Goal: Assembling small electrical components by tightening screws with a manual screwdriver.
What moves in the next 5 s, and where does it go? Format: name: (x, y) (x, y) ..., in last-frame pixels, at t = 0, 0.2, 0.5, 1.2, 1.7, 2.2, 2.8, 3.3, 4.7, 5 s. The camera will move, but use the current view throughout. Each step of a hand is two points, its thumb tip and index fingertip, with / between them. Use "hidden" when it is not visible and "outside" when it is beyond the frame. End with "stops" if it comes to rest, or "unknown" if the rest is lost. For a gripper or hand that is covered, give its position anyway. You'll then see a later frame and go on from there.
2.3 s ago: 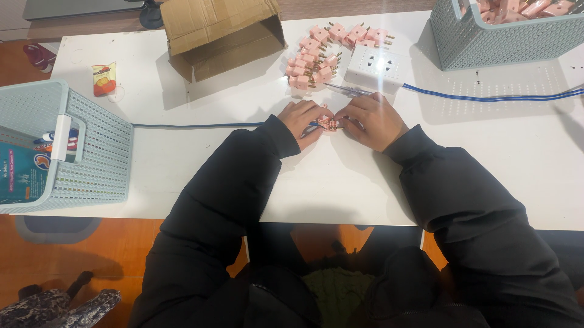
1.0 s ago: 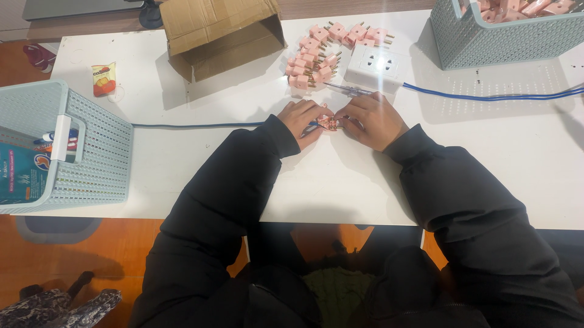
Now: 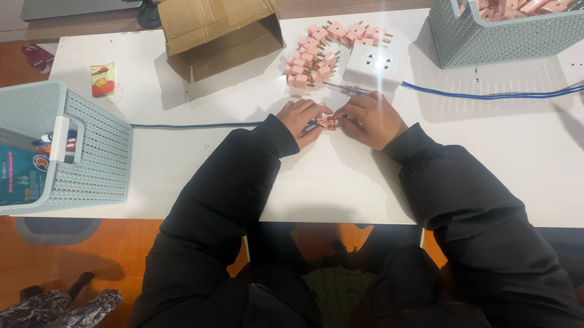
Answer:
right hand: (340, 120)/(340, 119) (340, 121)/(340, 118) (340, 121)/(339, 118) (339, 119)/(339, 117) (339, 119)/(340, 118) (339, 119)/(341, 117) (337, 114)/(337, 114) (338, 117)/(340, 114) (363, 105)/(369, 93) (370, 100)/(376, 95)

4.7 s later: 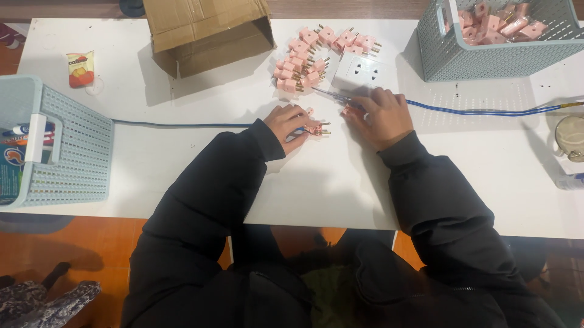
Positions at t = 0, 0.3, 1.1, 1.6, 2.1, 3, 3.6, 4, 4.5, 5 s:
clear-handled screwdriver: (341, 98) (345, 100) (353, 90) (355, 86) (344, 95) (332, 106) (329, 108) (326, 109) stops
right hand: (350, 114)/(357, 102) (358, 109)/(363, 103) (361, 93)/(365, 85) (369, 75)/(364, 58) (352, 87)/(350, 74) (345, 98)/(336, 82) (333, 103)/(330, 87) (333, 103)/(328, 86) (331, 110)/(321, 86) (325, 110)/(322, 86)

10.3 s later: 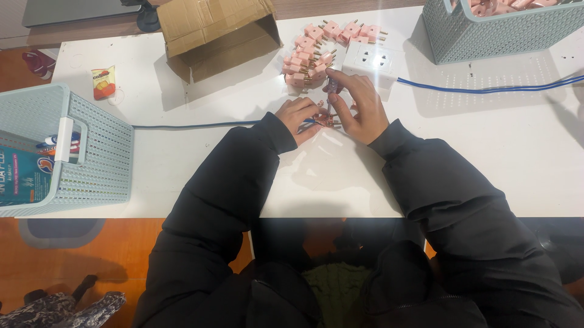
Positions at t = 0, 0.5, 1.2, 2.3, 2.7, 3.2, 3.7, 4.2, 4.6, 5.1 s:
right hand: (331, 95)/(326, 69) (330, 94)/(326, 69) (326, 98)/(326, 73) (335, 91)/(329, 71) (333, 92)/(328, 72) (325, 100)/(325, 76) (327, 102)/(326, 77) (331, 104)/(332, 79) stops

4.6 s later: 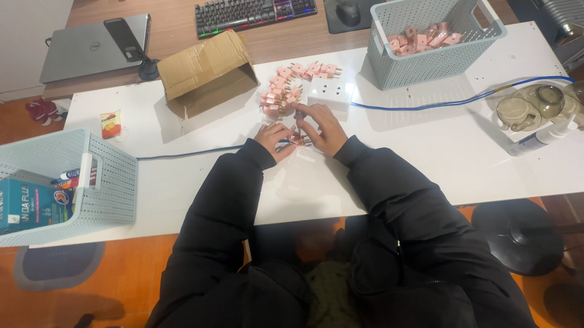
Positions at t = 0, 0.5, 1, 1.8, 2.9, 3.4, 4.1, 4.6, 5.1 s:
left hand: (294, 147)/(294, 137) (294, 146)/(295, 138) (294, 146)/(295, 138) (293, 146)/(298, 137) (287, 125)/(286, 112) (290, 130)/(291, 117) (294, 136)/(297, 124) (296, 138)/(296, 118) (290, 130)/(285, 110)
right hand: (297, 123)/(292, 104) (294, 123)/(291, 105) (294, 121)/(290, 103) (296, 120)/(294, 101) (294, 131)/(291, 125) (294, 127)/(293, 123) (297, 128)/(298, 128) (298, 128)/(303, 128) (297, 124)/(299, 124)

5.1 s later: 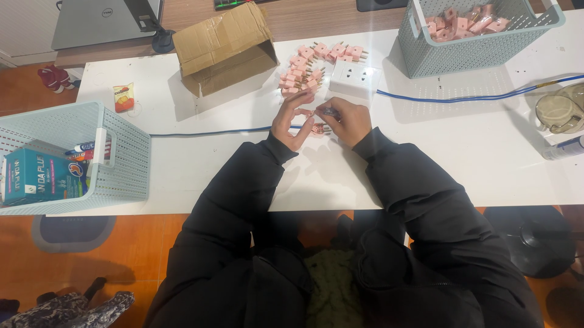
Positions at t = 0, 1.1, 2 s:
clear-handled screwdriver: (326, 112) (321, 121) (355, 76)
left hand: (314, 118)/(311, 96) (314, 131)/(312, 98) (300, 100)/(301, 108)
right hand: (320, 111)/(323, 111) (316, 128)/(325, 116) (355, 79)/(350, 76)

